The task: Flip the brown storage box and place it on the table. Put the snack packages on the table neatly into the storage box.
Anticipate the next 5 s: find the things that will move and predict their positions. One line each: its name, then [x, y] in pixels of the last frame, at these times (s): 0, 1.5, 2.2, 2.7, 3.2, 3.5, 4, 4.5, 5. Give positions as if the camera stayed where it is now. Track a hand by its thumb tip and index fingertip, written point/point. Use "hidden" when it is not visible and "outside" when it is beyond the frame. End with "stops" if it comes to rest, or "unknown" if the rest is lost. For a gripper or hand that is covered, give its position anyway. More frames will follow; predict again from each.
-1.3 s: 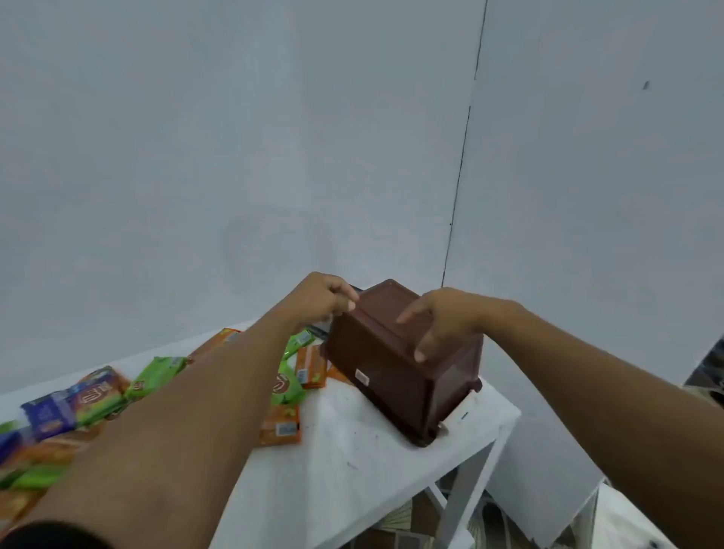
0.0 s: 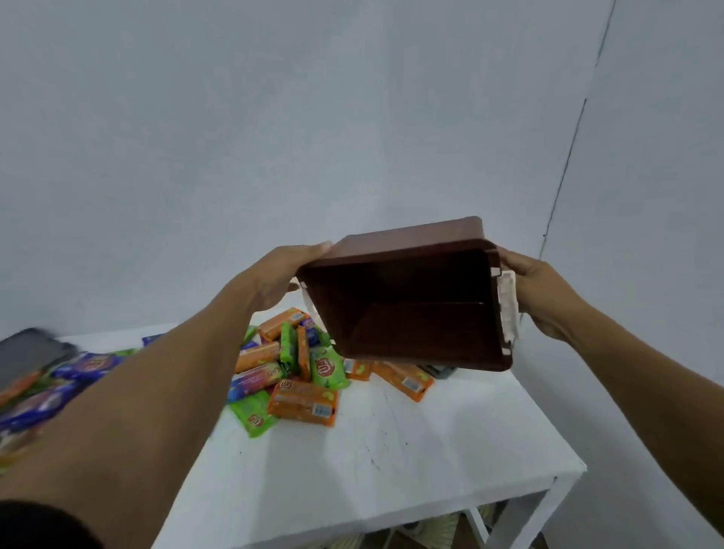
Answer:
brown storage box: [407, 297] [241, 452] [237, 452] [234, 461] stops
green snack package: [228, 338] [228, 338] [228, 338] [228, 338] [228, 338] [228, 338] [236, 333] [215, 310] [174, 325]
orange snack package: [283, 324] [283, 324] [283, 324] [283, 324] [283, 324] [283, 324] [270, 330] [273, 299] [262, 308]
left hand: [335, 244]/[336, 264] [92, 422]/[104, 436] [84, 422]/[100, 439] [136, 343]/[137, 353] [224, 296]/[224, 298] [231, 318]/[231, 319] [235, 337]/[215, 330] [212, 318]/[228, 317] [183, 307]/[206, 323]
right hand: [485, 264]/[477, 248] [324, 400]/[314, 435] [318, 398]/[305, 430] [340, 358]/[338, 364] [298, 297]/[299, 298] [280, 304]/[272, 305] [276, 321]/[270, 310] [265, 299]/[271, 298] [241, 302]/[242, 313]

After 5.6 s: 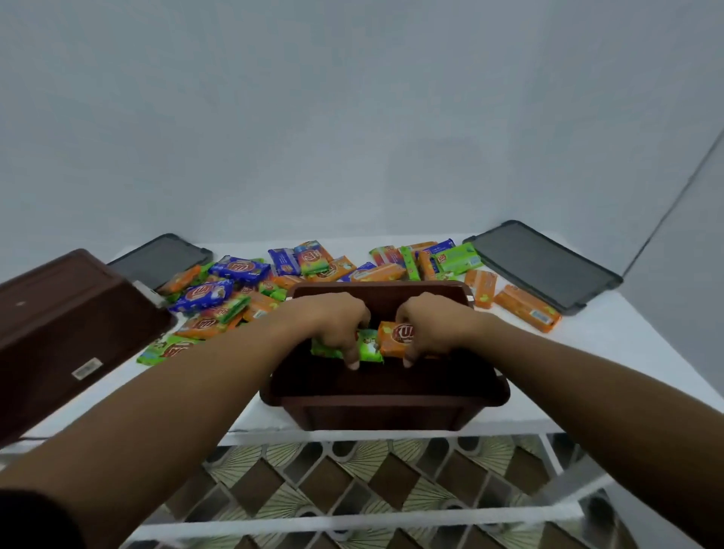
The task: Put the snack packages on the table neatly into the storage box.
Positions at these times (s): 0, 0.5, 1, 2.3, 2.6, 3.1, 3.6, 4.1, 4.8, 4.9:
green snack package: [348, 345] [367, 355] [365, 353] [358, 348] stops
orange snack package: [402, 340] [397, 354] [396, 351] [407, 350] stops
orange snack package: [381, 273] [381, 273] [381, 273] [381, 273] [381, 273] [381, 269] [352, 222] [331, 269] [350, 384] [354, 383]
green snack package: [409, 264] [409, 264] [409, 264] [409, 264] [409, 264] [411, 270] [405, 223] [415, 266] [403, 382] [403, 380]
left hand: [360, 369]/[364, 331] [357, 381]/[365, 341] [352, 360]/[353, 355] [380, 231]/[381, 234] [380, 263]/[381, 263] [383, 272]/[379, 266] [381, 231]/[363, 223] [342, 288]/[347, 271] [346, 400]/[360, 382] [351, 400]/[366, 379]
right hand: [404, 368]/[403, 332] [416, 378]/[402, 344] [416, 366]/[408, 346] [436, 227]/[432, 226] [417, 257]/[400, 261] [416, 265]/[403, 262] [403, 219]/[398, 222] [395, 275]/[381, 265] [416, 393]/[398, 374] [412, 396]/[395, 377]

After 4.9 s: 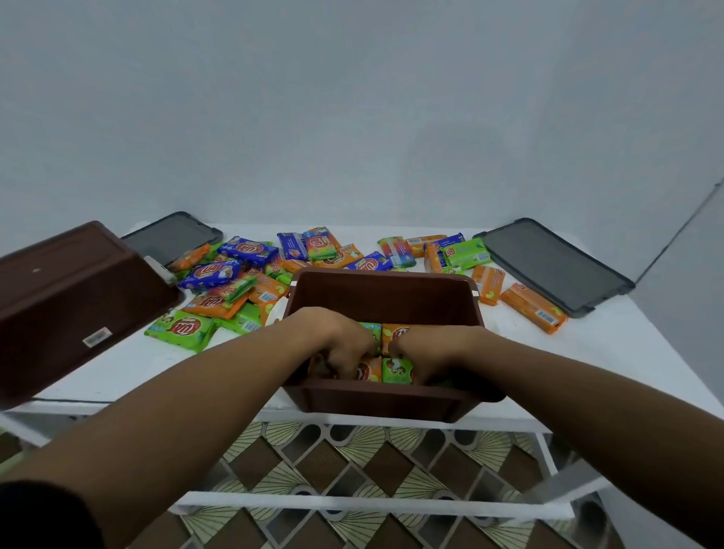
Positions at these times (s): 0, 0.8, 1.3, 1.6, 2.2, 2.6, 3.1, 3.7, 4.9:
orange snack package: [353, 369] [351, 379] [349, 385] stops
green snack package: [402, 370] [416, 382] stops
rainbow snack package: [396, 251] [396, 251] [396, 251] [396, 251] [396, 251] [400, 257] [392, 228] [368, 199] [359, 336]
orange snack package: [424, 242] [424, 242] [424, 242] [424, 242] [424, 242] [421, 243] [429, 226] [431, 196] [400, 337]
left hand: [349, 385]/[366, 366] [343, 366]/[362, 371] [373, 241]/[366, 244] [390, 214]/[388, 219] [397, 235]/[394, 236] [423, 248]/[397, 246] [408, 230]/[401, 228] [388, 181]/[390, 199] [354, 357]/[364, 324]
right hand: [410, 386]/[394, 366] [424, 364]/[401, 372] [425, 246]/[426, 246] [443, 221]/[443, 222] [434, 228]/[431, 228] [424, 240]/[419, 232] [430, 230]/[428, 228] [424, 207]/[417, 194] [408, 363]/[397, 326]

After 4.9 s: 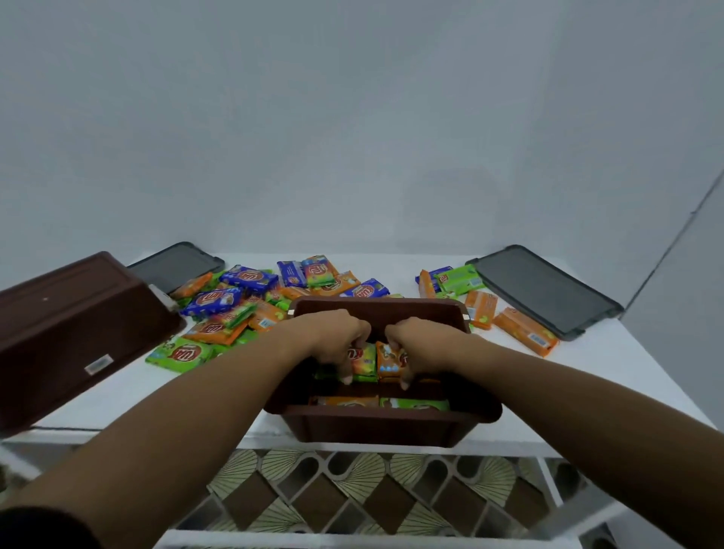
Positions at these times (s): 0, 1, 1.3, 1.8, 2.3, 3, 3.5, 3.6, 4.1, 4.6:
orange snack package: [427, 283] [427, 283] [427, 283] [427, 283] [427, 283] [416, 259] [385, 229] [370, 240] [328, 371] [346, 395]
green snack package: [459, 280] [459, 280] [459, 280] [459, 280] [459, 280] [455, 259] [449, 232] [442, 242] [402, 376] [405, 395]
left hand: [350, 380]/[360, 348] [350, 378]/[351, 356] [367, 296]/[366, 297] [414, 244]/[410, 249] [434, 265]/[422, 270] [419, 254]/[412, 260] [390, 210]/[409, 232] [381, 222]/[394, 245] [331, 392]/[353, 369] [341, 412]/[361, 388]
right hand: [404, 386]/[392, 349] [406, 379]/[395, 345] [403, 298]/[398, 295] [459, 242]/[456, 240] [466, 261]/[458, 261] [461, 260]/[461, 258] [439, 211]/[422, 238] [430, 221]/[413, 248] [397, 399]/[377, 360] [408, 406]/[387, 384]

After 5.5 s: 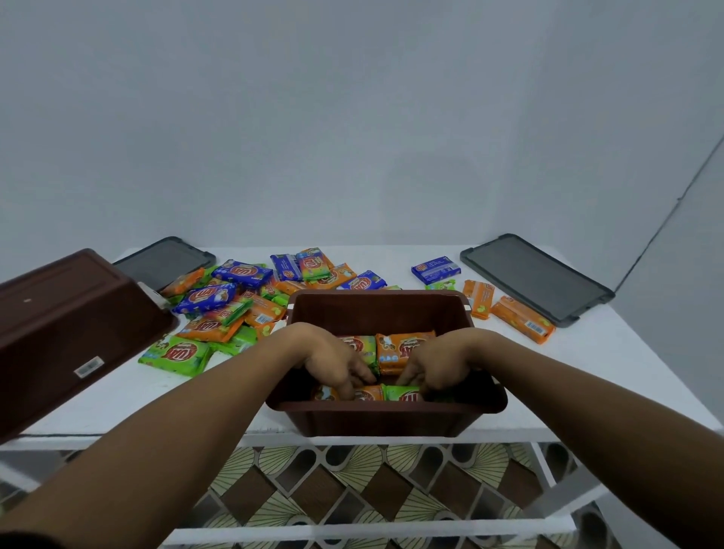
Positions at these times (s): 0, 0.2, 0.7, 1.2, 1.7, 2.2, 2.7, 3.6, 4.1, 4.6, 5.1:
blue snack package: [362, 282] [362, 282] [362, 282] [362, 282] [365, 284] [363, 287] [377, 244] [344, 319] [355, 348] [350, 346] [355, 341]
blue snack package: [436, 269] [436, 269] [436, 269] [436, 269] [431, 271] [433, 266] [430, 243] [411, 320] [399, 347] [400, 344] [405, 342]
left hand: [349, 397]/[374, 379] [362, 361]/[377, 354] [360, 249]/[359, 253] [374, 271]/[368, 267] [373, 286]/[364, 271] [380, 290]/[365, 274] [390, 253]/[388, 228] [356, 338]/[362, 300] [355, 371]/[358, 329] [354, 352]/[354, 334] [350, 267]/[352, 273]
right hand: [419, 388]/[395, 388] [403, 374]/[387, 370] [404, 253]/[401, 254] [446, 261]/[433, 258] [442, 271]/[431, 259] [434, 270]/[430, 265] [413, 235]/[418, 236] [404, 346]/[407, 303] [399, 373]/[394, 334] [411, 358]/[394, 332] [395, 290]/[396, 291]

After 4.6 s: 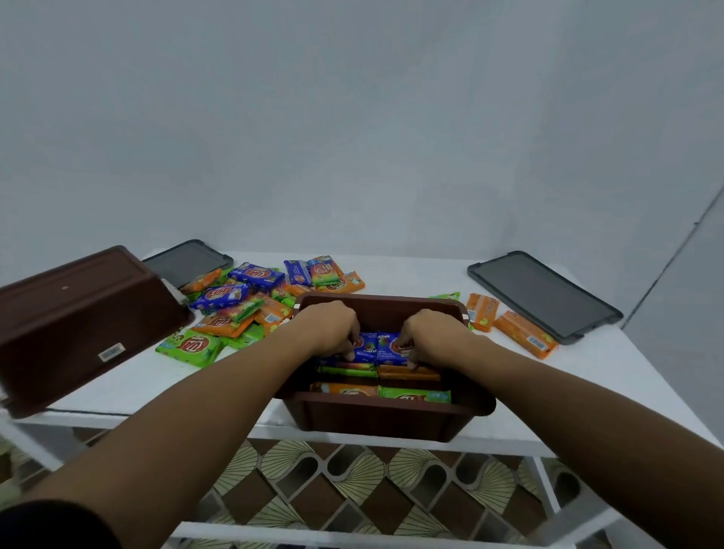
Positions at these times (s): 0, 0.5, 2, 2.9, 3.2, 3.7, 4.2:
rainbow snack package: hidden hidden [399, 304] [401, 278] [405, 251] [353, 288] [342, 366]
orange snack package: hidden hidden [478, 314] [475, 281] [460, 261] [418, 293] [416, 378]
left hand: [354, 354]/[356, 337] [354, 272]/[356, 278] [400, 309]/[384, 304] [403, 286]/[396, 278] [410, 255]/[407, 262] [369, 274]/[362, 300] [354, 354]/[359, 356]
right hand: [408, 363]/[394, 337] [396, 296]/[396, 296] [500, 314]/[462, 296] [480, 285]/[481, 268] [461, 270]/[455, 262] [410, 302]/[402, 287] [410, 399]/[388, 357]

